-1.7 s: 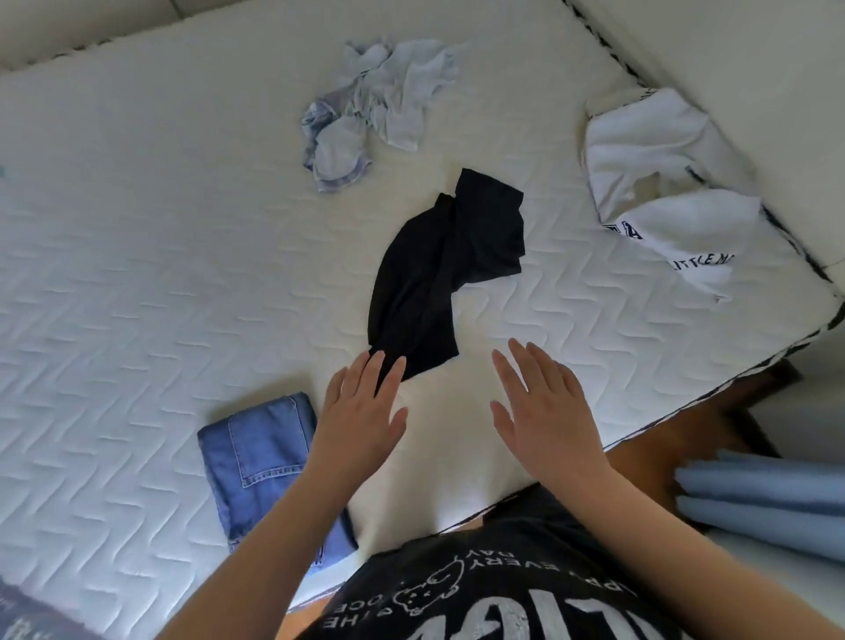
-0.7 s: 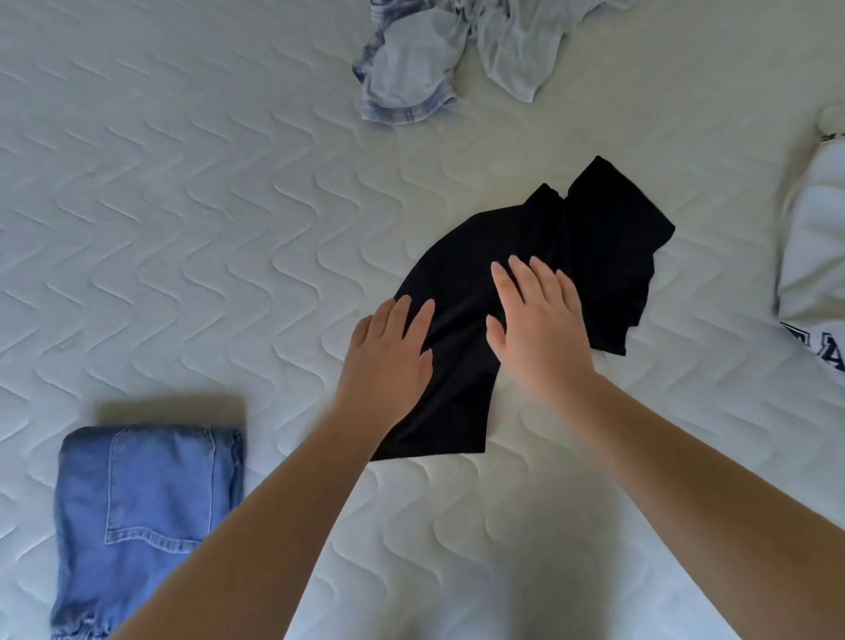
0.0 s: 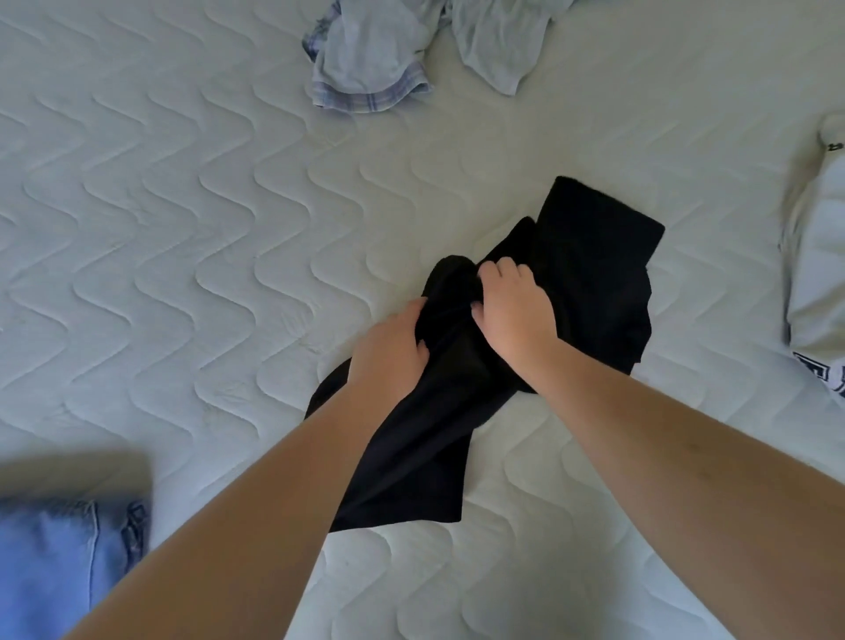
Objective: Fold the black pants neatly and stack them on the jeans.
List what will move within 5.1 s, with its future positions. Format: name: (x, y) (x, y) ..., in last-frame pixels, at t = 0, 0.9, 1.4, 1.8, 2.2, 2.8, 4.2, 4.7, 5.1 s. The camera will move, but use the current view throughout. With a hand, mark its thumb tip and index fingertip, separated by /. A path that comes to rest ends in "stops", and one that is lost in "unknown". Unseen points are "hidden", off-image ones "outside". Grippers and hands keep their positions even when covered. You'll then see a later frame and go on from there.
black pants: (470, 354) (499, 483) (512, 491) (520, 500) (514, 518) (516, 561) hidden hidden hidden
left hand: (421, 334)/(422, 293) (486, 572)/(491, 509) (498, 491)/(477, 433) (514, 520)/(499, 477) (481, 585)/(473, 561) outside/(416, 618) unknown
right hand: (473, 297)/(485, 268) (557, 484)/(550, 487) (527, 419)/(531, 393) (594, 435)/(580, 400) (580, 464)/(588, 447) outside/(620, 609) unknown

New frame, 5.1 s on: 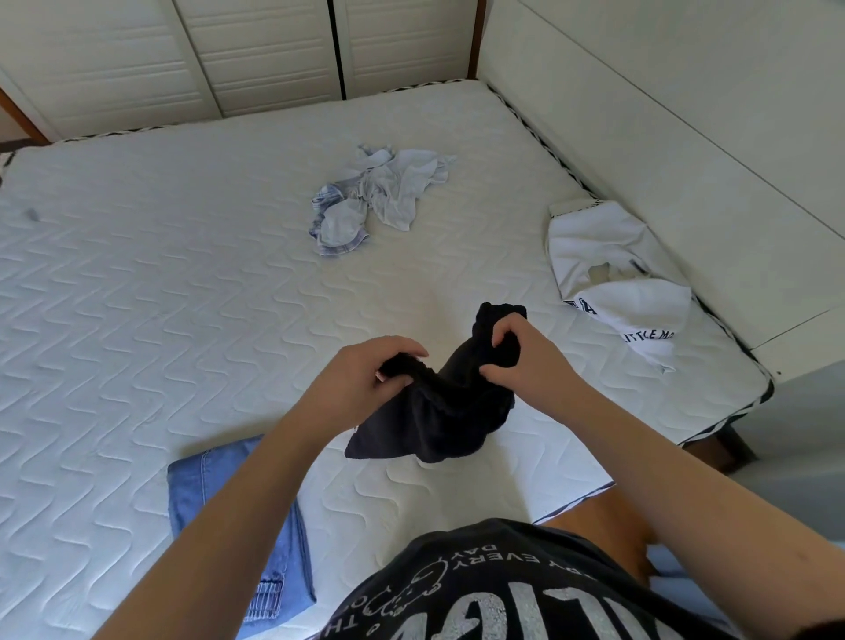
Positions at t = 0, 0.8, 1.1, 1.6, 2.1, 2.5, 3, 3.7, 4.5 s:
black pants: (442, 402) (437, 419) (444, 423) (432, 428) (436, 417) (416, 407) (419, 397) (522, 337) (530, 318)
left hand: (405, 378)/(427, 356) (436, 391)/(451, 367) (445, 390)/(430, 375) (452, 399)/(433, 386) (431, 386)/(416, 373) (410, 383)/(407, 311) (382, 396)/(395, 325) (521, 299)/(503, 290) (500, 304)/(472, 294)
right hand: (482, 368)/(495, 346) (505, 407)/(481, 362) (507, 382)/(517, 373) (492, 388)/(513, 394) (523, 351)/(498, 344) (474, 380)/(472, 328) (448, 345)/(450, 328) (553, 334)/(543, 338) (597, 277)/(585, 288)

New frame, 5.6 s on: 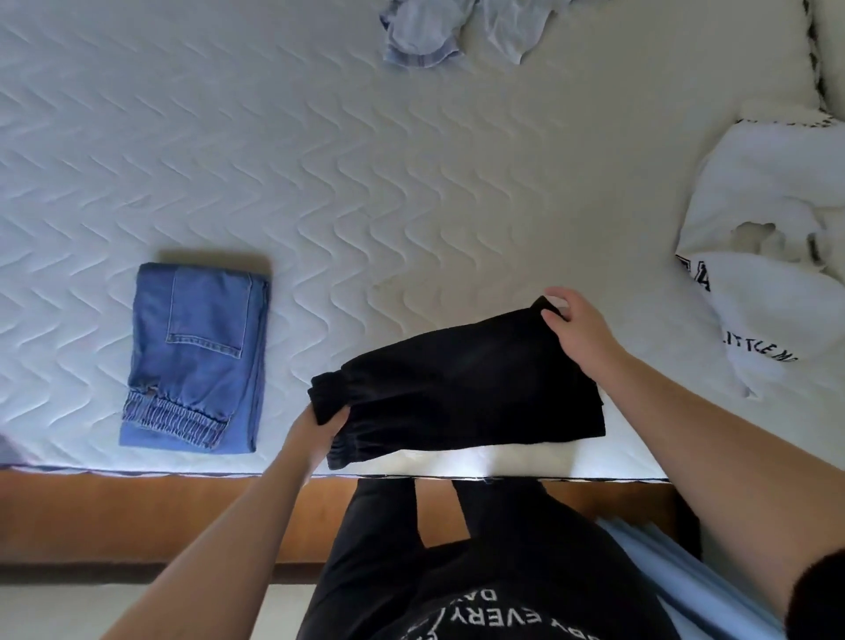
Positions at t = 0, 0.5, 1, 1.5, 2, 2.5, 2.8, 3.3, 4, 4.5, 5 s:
black pants: (469, 385) (399, 357) (412, 360) (425, 366) (431, 359) (430, 351) (429, 350) (420, 349) (423, 346) (418, 344) (415, 348)
left hand: (350, 404)/(338, 399) (262, 373)/(243, 363) (379, 329)/(381, 311) (452, 288)/(452, 267) (450, 265)/(445, 265) (450, 257)/(441, 262) (449, 252)/(444, 254) (437, 290)/(443, 277) (439, 279)/(433, 252) (421, 253)/(433, 247) (421, 260)/(418, 266)
right hand: (545, 311)/(540, 293) (442, 268)/(427, 257) (496, 310)/(497, 294) (499, 309)/(525, 308) (535, 293)/(533, 292) (517, 276)/(523, 275) (520, 269)/(521, 263) (487, 331)/(504, 317) (505, 279)/(515, 272) (506, 276)/(524, 260) (490, 278)/(507, 270)

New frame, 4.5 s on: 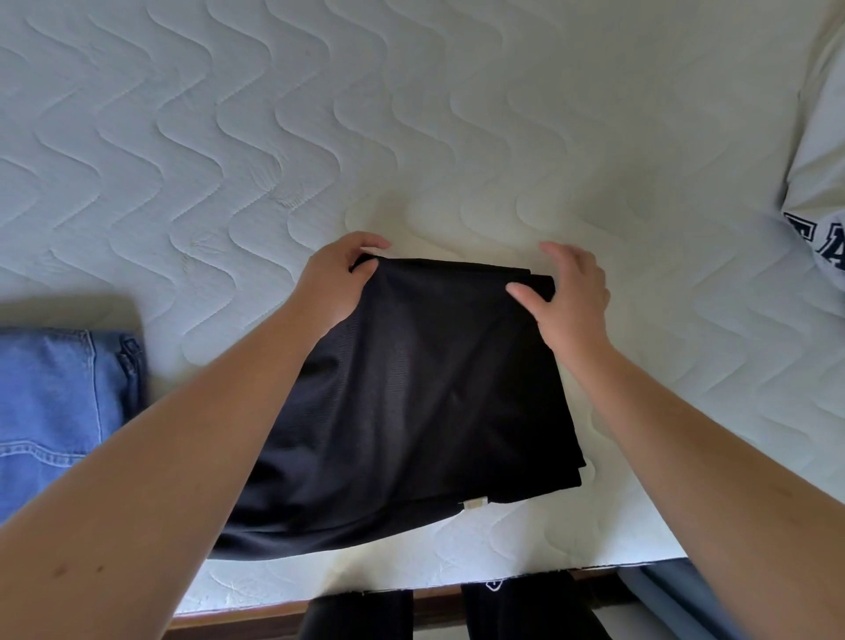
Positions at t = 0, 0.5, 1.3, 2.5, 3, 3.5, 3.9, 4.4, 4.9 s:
black pants: (383, 412) (380, 415) (382, 447) (376, 447) (378, 451) (483, 406) (468, 421) (394, 438) (359, 435)
left hand: (371, 261)/(390, 249) (372, 273)/(370, 282) (408, 442)/(420, 403) (428, 426)/(408, 376) (428, 423)/(405, 380) (512, 404)/(513, 352) (505, 406)/(506, 356) (288, 339)/(288, 325) (207, 343)/(281, 351)
right hand: (513, 282)/(539, 250) (488, 288)/(513, 268) (572, 384)/(528, 360) (525, 364)/(577, 326) (538, 369)/(561, 361) (673, 364)/(676, 345) (640, 389)/(633, 355) (437, 404)/(430, 366) (262, 420)/(261, 380)

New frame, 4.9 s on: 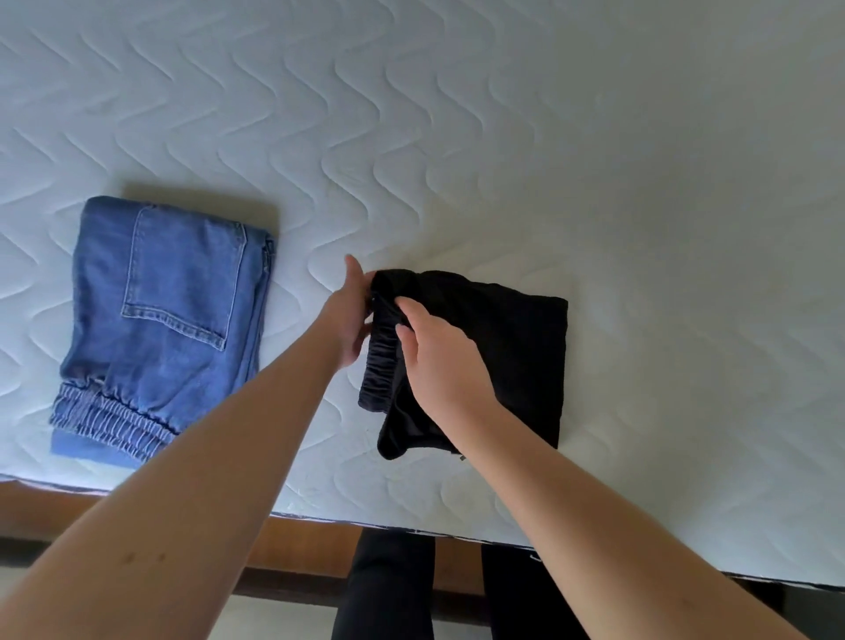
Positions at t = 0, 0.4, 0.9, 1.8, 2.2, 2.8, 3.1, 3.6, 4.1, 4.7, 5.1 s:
black pants: (469, 363) (455, 365) (485, 308) (519, 315) (512, 316) (519, 313) (504, 317) (510, 316) (512, 318) (511, 317) (569, 376)
left hand: (350, 252)/(403, 278) (428, 305)/(408, 282) (429, 289)/(427, 247) (449, 336)/(429, 308) (449, 312)/(424, 290) (498, 283)/(484, 246) (487, 290)/(472, 246) (487, 290)/(474, 242) (485, 282)/(472, 244) (460, 309)/(427, 313) (471, 376)/(434, 340)
right hand: (400, 320)/(398, 290) (517, 307)/(540, 284) (578, 285)/(576, 267) (554, 381)/(539, 393) (527, 376)/(532, 363) (585, 303)/(575, 295) (514, 293)/(531, 249) (548, 286)/(575, 249) (550, 284)/(576, 245) (572, 309)/(592, 302) (659, 360)/(686, 304)

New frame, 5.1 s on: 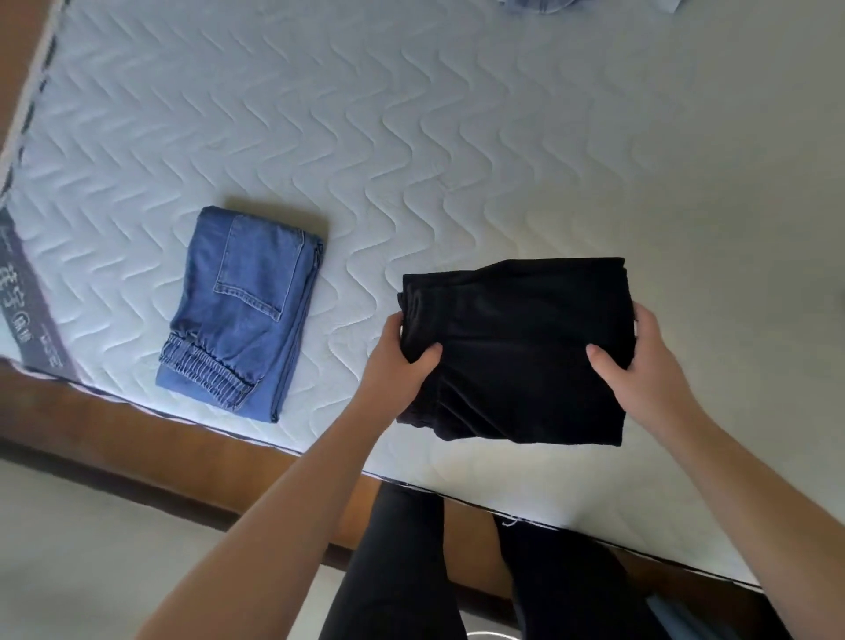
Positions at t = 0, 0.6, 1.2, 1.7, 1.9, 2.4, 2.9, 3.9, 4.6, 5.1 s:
black pants: (515, 351) (551, 509) outside outside outside outside outside outside (25, 331) (145, 328)
left hand: (440, 342)/(420, 317) (368, 465)/(341, 376) outside outside outside outside outside outside (18, 243)/(29, 222) (151, 258)/(182, 251)
right hand: (587, 347)/(613, 306) (713, 530)/(795, 449) outside/(351, 522) outside outside outside outside outside/(4, 449) (23, 416)/(65, 413) (124, 394)/(157, 400)

